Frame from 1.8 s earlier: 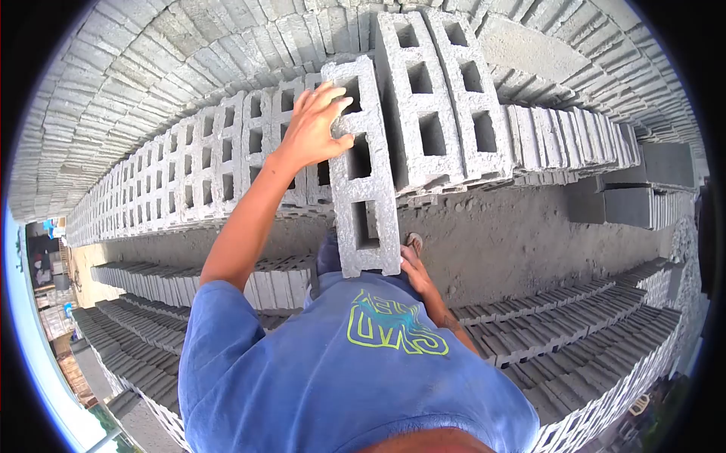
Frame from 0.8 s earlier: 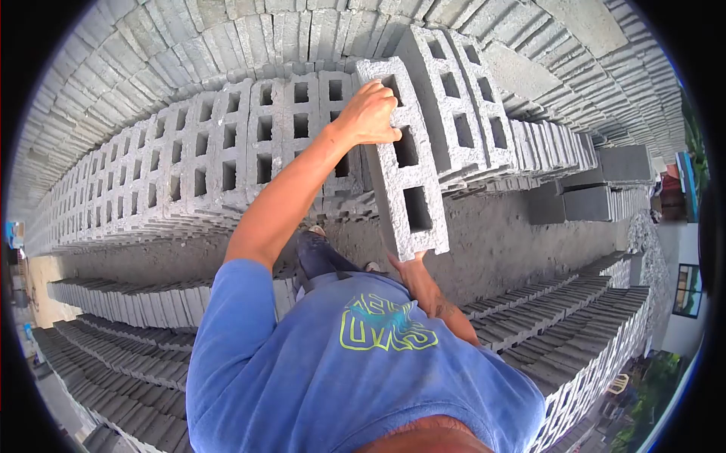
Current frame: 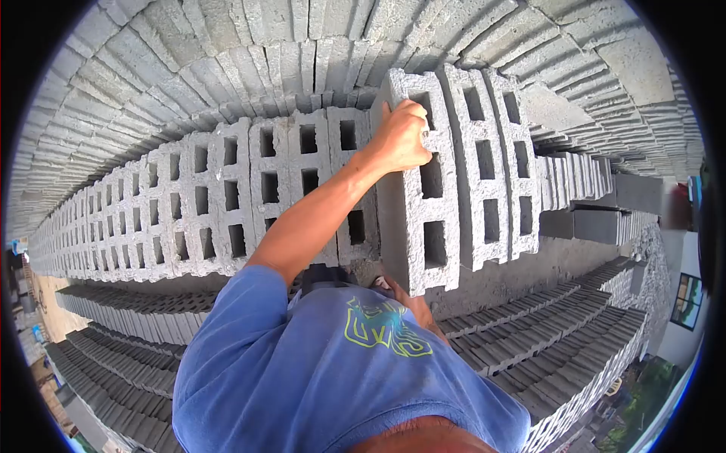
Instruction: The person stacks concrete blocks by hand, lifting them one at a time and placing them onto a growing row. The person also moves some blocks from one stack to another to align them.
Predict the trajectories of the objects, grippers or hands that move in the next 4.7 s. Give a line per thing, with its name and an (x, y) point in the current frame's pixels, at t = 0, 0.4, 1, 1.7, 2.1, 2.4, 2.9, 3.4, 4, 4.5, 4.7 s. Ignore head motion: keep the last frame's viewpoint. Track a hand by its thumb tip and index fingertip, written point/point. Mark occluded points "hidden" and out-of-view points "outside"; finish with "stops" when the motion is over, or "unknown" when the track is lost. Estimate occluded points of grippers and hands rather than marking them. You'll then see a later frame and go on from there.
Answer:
gray three-hole concrete block: (422, 179) (419, 161) (423, 169) (411, 166) (421, 174) stops
gray three-hole concrete block: hidden hidden hidden hidden hidden (359, 337) (358, 318) (357, 314) (369, 394) (347, 307) (376, 238)
left hand: (423, 153)/(419, 138) (425, 132)/(420, 106) (420, 254)/(401, 215) (414, 241)/(392, 215) (415, 289)/(386, 273) (389, 331)/(380, 327) (369, 299)/(362, 291) (377, 331)/(367, 316) (403, 450)/(399, 421) (392, 383)/(371, 373) (403, 323)/(394, 295)
right hand: (434, 266)/(411, 250) (430, 247)/(409, 228) (550, 230)/(530, 210) (536, 207)/(511, 189) (472, 340)/(459, 330) (420, 333)/(410, 317) (477, 308)/(478, 298) (423, 311)/(411, 295) (389, 358)/(367, 350) (365, 224)/(340, 228) (394, 178)/(373, 152)

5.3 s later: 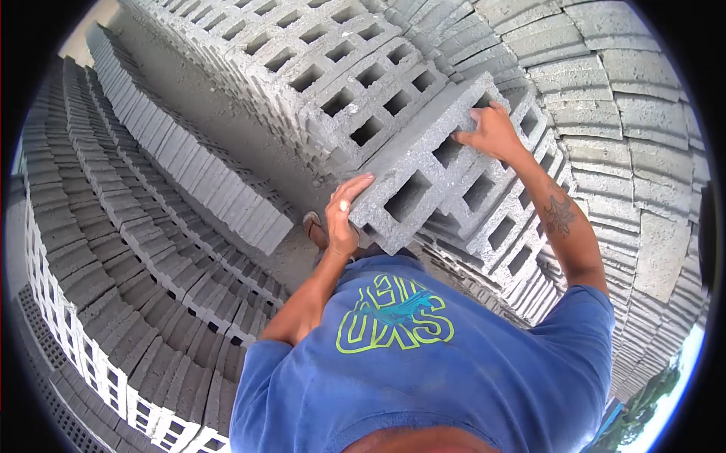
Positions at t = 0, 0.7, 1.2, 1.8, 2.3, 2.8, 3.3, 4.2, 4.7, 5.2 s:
gray three-hole concrete block: (433, 161) (453, 132) stops
gray three-hole concrete block: (273, 234) (273, 234) (273, 234) (281, 241) (265, 252) (219, 278) (364, 76) (423, 85) (423, 95) (422, 98)
left hand: (343, 204)/(367, 180) (341, 168)/(360, 151) (280, 258)/(276, 249) (299, 233)/(299, 225) (262, 280)/(272, 259) (205, 354)/(217, 316) (347, 216)/(349, 155) (388, 116)/(366, 89) (300, 160)/(289, 147) (270, 221)/(272, 211)
right hand: (455, 142)/(479, 136) (475, 109)/(493, 95) (305, 271)/(300, 250) (354, 249)/(359, 241) (285, 227)/(301, 217) (243, 253)/(258, 240) (412, 47)/(452, 42) (449, 67)/(460, 55) (446, 60)/(461, 48) (409, 77)/(427, 51)

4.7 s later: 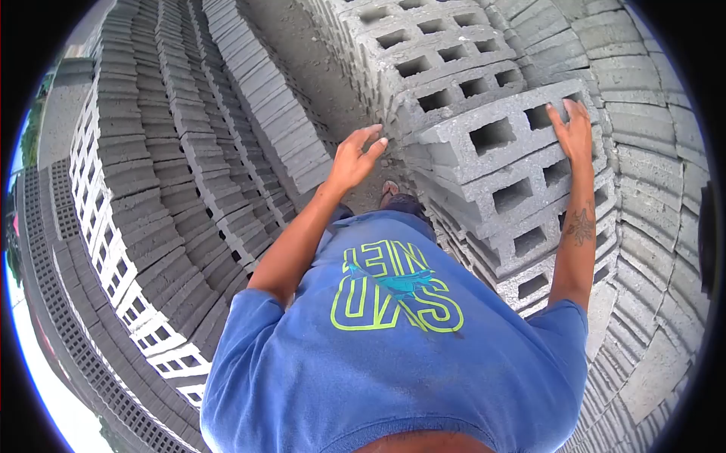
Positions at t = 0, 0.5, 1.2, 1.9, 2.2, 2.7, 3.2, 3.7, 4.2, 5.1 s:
gray three-hole concrete block: (314, 178) (312, 170) (322, 171) (276, 189) (245, 176) (457, 30) (502, 69) (501, 90) (508, 93) (508, 93)
gray three-hole concrete block: (309, 168) (309, 168) (309, 168) (309, 168) (309, 168) (309, 168) (309, 168) (309, 168) (298, 151) (306, 151)
left hand: (383, 141)/(377, 126) (330, 182)/(335, 173) (320, 189)/(329, 180) (236, 226)/(266, 203) (194, 229)/(237, 180) (406, 122)/(451, 58) (461, 108)/(477, 68) (425, 57)/(441, 57) (324, 158)/(326, 146) (292, 171)/(307, 157)
right hand: (549, 105)/(566, 99) (511, 109)/(535, 91) (509, 107)/(533, 89) (294, 184)/(318, 184) (268, 163)/(286, 155) (508, 21)/(546, 32) (523, 65)/(543, 58) (524, 67)/(548, 59) (558, 84)/(568, 77) (550, 80)/(564, 69)

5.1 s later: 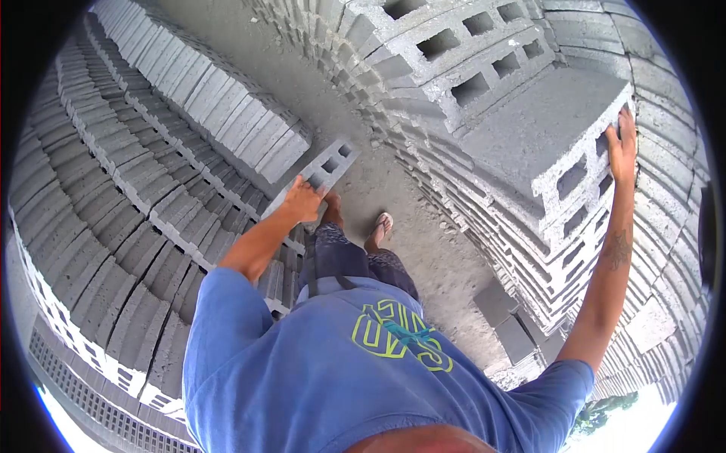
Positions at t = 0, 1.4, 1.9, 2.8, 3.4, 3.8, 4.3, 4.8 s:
gray three-hole concrete block: (314, 181) (599, 94) (629, 117) (603, 96) (588, 90) (563, 82) stops
left hand: (310, 214)/(319, 188) (557, 206)/(597, 165) (509, 88)/(505, 25) (506, 123)/(567, 72) (496, 139)/(544, 80) (444, 106)/(428, 60) (503, 149)/(465, 94) (359, 184)/(340, 166)
right hand: (610, 124)/(620, 111) (586, 67)/(596, 59) (631, 164)/(649, 144) (571, 162)/(588, 156) (606, 236)/(610, 204) (599, 302)/(606, 293) (581, 282)/(592, 269) (580, 310)/(586, 290)

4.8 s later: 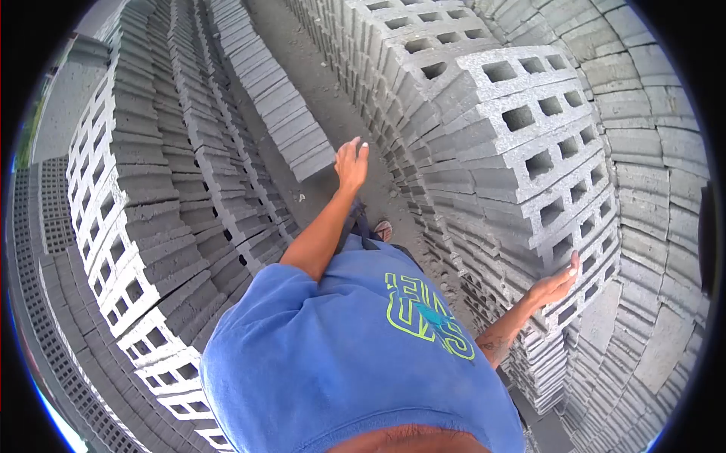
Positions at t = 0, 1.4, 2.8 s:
gray three-hole concrete block: (314, 164) (316, 157) (484, 4)
left hand: (366, 148)/(356, 137) (320, 178)/(325, 171) (441, 45)/(485, 15)
right hand: (573, 269)/(575, 254) (482, 77)/(504, 64) (502, 13)/(517, 15)

